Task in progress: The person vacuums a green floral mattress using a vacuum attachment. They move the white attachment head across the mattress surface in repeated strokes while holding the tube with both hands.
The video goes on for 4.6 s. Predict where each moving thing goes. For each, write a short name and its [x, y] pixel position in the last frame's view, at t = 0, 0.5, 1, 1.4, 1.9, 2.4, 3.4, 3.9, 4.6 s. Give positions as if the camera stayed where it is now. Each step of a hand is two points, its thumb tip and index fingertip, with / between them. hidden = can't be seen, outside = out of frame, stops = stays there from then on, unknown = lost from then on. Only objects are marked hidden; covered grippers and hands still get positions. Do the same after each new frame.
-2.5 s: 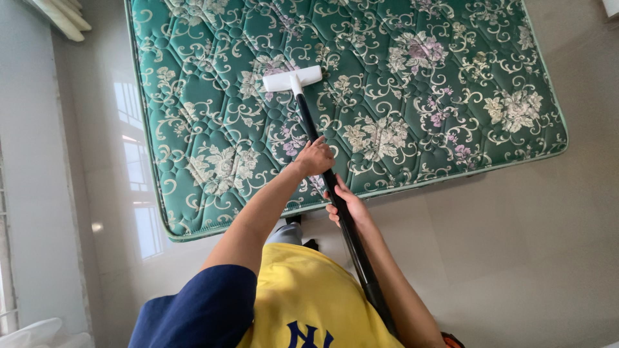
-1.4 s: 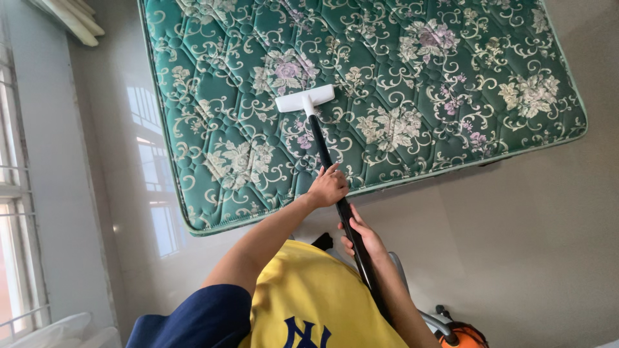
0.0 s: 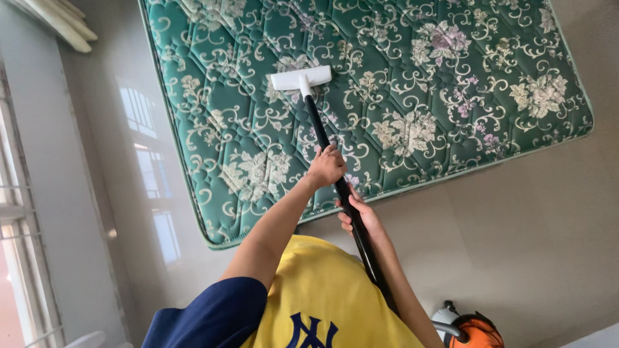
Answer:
black vacuum wand with white head: [341, 188] [361, 224] [372, 257] [362, 237] [342, 194] [333, 184] [353, 261] [340, 228] [310, 187]
left hand: [344, 168]/[342, 167] [363, 207]/[360, 202] [374, 237]/[369, 232] [364, 218]/[361, 215] [344, 179]/[342, 177] [334, 169]/[333, 168] [354, 242]/[351, 237] [339, 213]/[338, 211] [314, 170]/[314, 169]
right hand: [351, 196]/[347, 181] [375, 239]/[368, 221] [387, 273]/[378, 253] [376, 252]/[369, 233] [353, 206]/[348, 189] [342, 194]/[338, 179] [365, 277]/[359, 256] [350, 242]/[345, 223] [316, 197]/[317, 181]

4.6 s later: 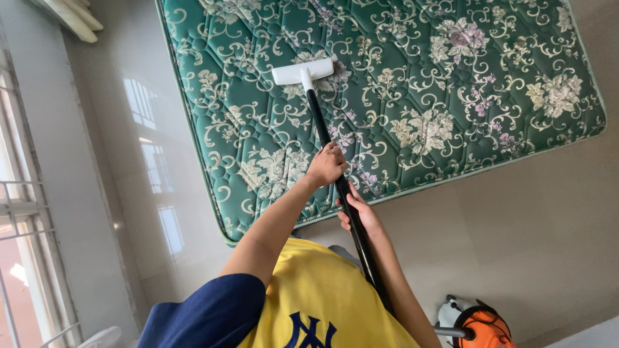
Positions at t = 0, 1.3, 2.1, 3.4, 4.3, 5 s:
black vacuum wand with white head: [341, 185] [363, 271] [326, 204] [340, 283] [308, 221] [305, 228]
left hand: [345, 167]/[344, 167] [363, 252]/[359, 248] [329, 184]/[328, 185] [340, 261]/[340, 258] [311, 203]/[310, 201] [309, 209]/[308, 207]
right hand: [350, 195]/[348, 178] [376, 288]/[369, 265] [334, 216]/[332, 199] [352, 303]/[347, 278] [316, 235]/[314, 216] [312, 244]/[311, 224]

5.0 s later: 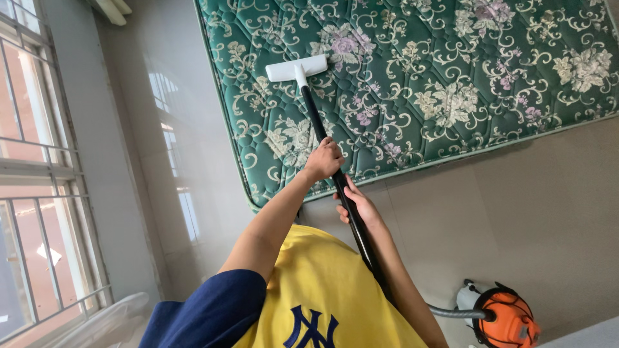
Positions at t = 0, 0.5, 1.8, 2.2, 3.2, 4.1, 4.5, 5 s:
black vacuum wand with white head: [339, 178] [353, 218] [315, 176] [306, 175] [310, 268] [284, 194] [274, 168] [278, 194]
left hand: [342, 161]/[340, 161] [353, 200]/[351, 200] [318, 161]/[317, 161] [310, 160]/[310, 160] [313, 248]/[313, 245] [288, 176]/[289, 177] [279, 149]/[280, 150] [281, 176]/[281, 177]
right hand: [347, 188]/[345, 174] [365, 233]/[359, 214] [323, 187]/[322, 171] [312, 187]/[312, 171] [316, 288]/[317, 264] [287, 207]/[290, 190] [276, 177]/[280, 162] [281, 207]/[284, 188]

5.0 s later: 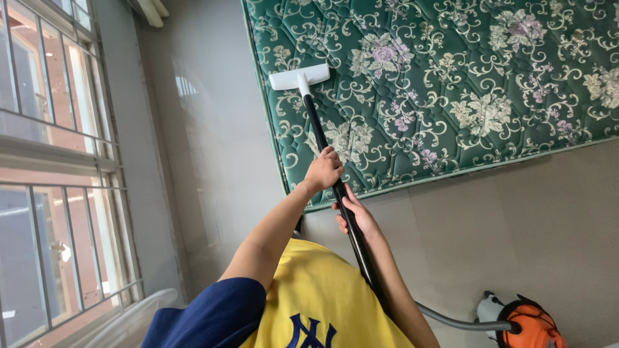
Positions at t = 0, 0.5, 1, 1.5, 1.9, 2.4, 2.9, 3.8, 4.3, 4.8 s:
black vacuum wand with white head: [339, 188] [356, 242] [358, 265] [327, 236] [287, 197] [271, 161] [270, 103] [214, 85] [228, 83] [267, 81]
orange vacuum canister: [524, 325] [524, 325] [524, 325] [524, 325] [524, 325] [524, 325] [524, 325] [370, 153] [312, 165] [258, 190]
left hand: [341, 171]/[339, 172] [356, 223]/[353, 221] [360, 246]/[358, 244] [331, 217]/[334, 214] [294, 181]/[298, 181] [280, 145]/[286, 145] [280, 91]/[283, 91] [238, 80]/[239, 84] [253, 81]/[251, 84] [288, 81]/[284, 81]
right hand: [346, 199]/[345, 182] [365, 257]/[361, 237] [369, 286]/[365, 262] [334, 253]/[335, 232] [287, 212]/[295, 195] [268, 170]/[280, 158] [263, 105]/[276, 100] [183, 78]/[220, 84] [204, 72]/[235, 84] [243, 69]/[275, 81]

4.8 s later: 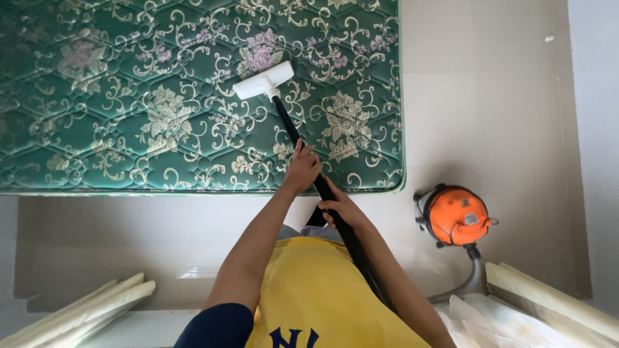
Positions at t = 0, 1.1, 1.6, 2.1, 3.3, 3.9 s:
black vacuum wand with white head: [322, 185] [306, 162] [295, 151] [303, 180] [291, 173] [334, 250]
orange vacuum canister: [455, 216] [452, 254] stops
left hand: [320, 164]/[315, 167] [313, 144]/[308, 148] [302, 129]/[301, 132] [310, 166]/[308, 171] [304, 162]/[297, 163] [341, 232]/[338, 236]
right hand: [321, 205]/[326, 176] [312, 176]/[313, 158] [301, 158]/[303, 147] [311, 199]/[312, 187] [291, 191]/[298, 176] [342, 282]/[343, 258]

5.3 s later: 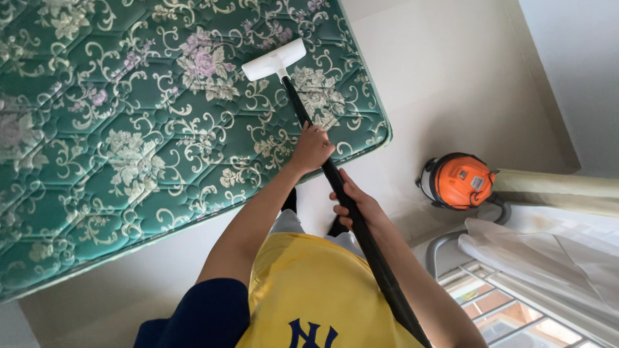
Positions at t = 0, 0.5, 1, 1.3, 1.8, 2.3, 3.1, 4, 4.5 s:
black vacuum wand with white head: [330, 170] [335, 195] [341, 174] [360, 201] [347, 162] [381, 204] [356, 135] [363, 104] [377, 116]
left hand: [332, 147]/[325, 152] [338, 176]/[331, 184] [342, 157]/[336, 159] [362, 190]/[356, 195] [346, 142]/[336, 146] [383, 190]/[375, 194] [356, 119]/[347, 126] [364, 83]/[358, 90] [378, 97]/[370, 106]
right hand: [347, 184]/[341, 170] [355, 222]/[349, 203] [344, 183]/[343, 158] [381, 217]/[369, 196] [359, 166]/[353, 150] [405, 223]/[391, 203] [374, 139]/[366, 129] [381, 103]/[372, 97] [398, 117]/[387, 112]

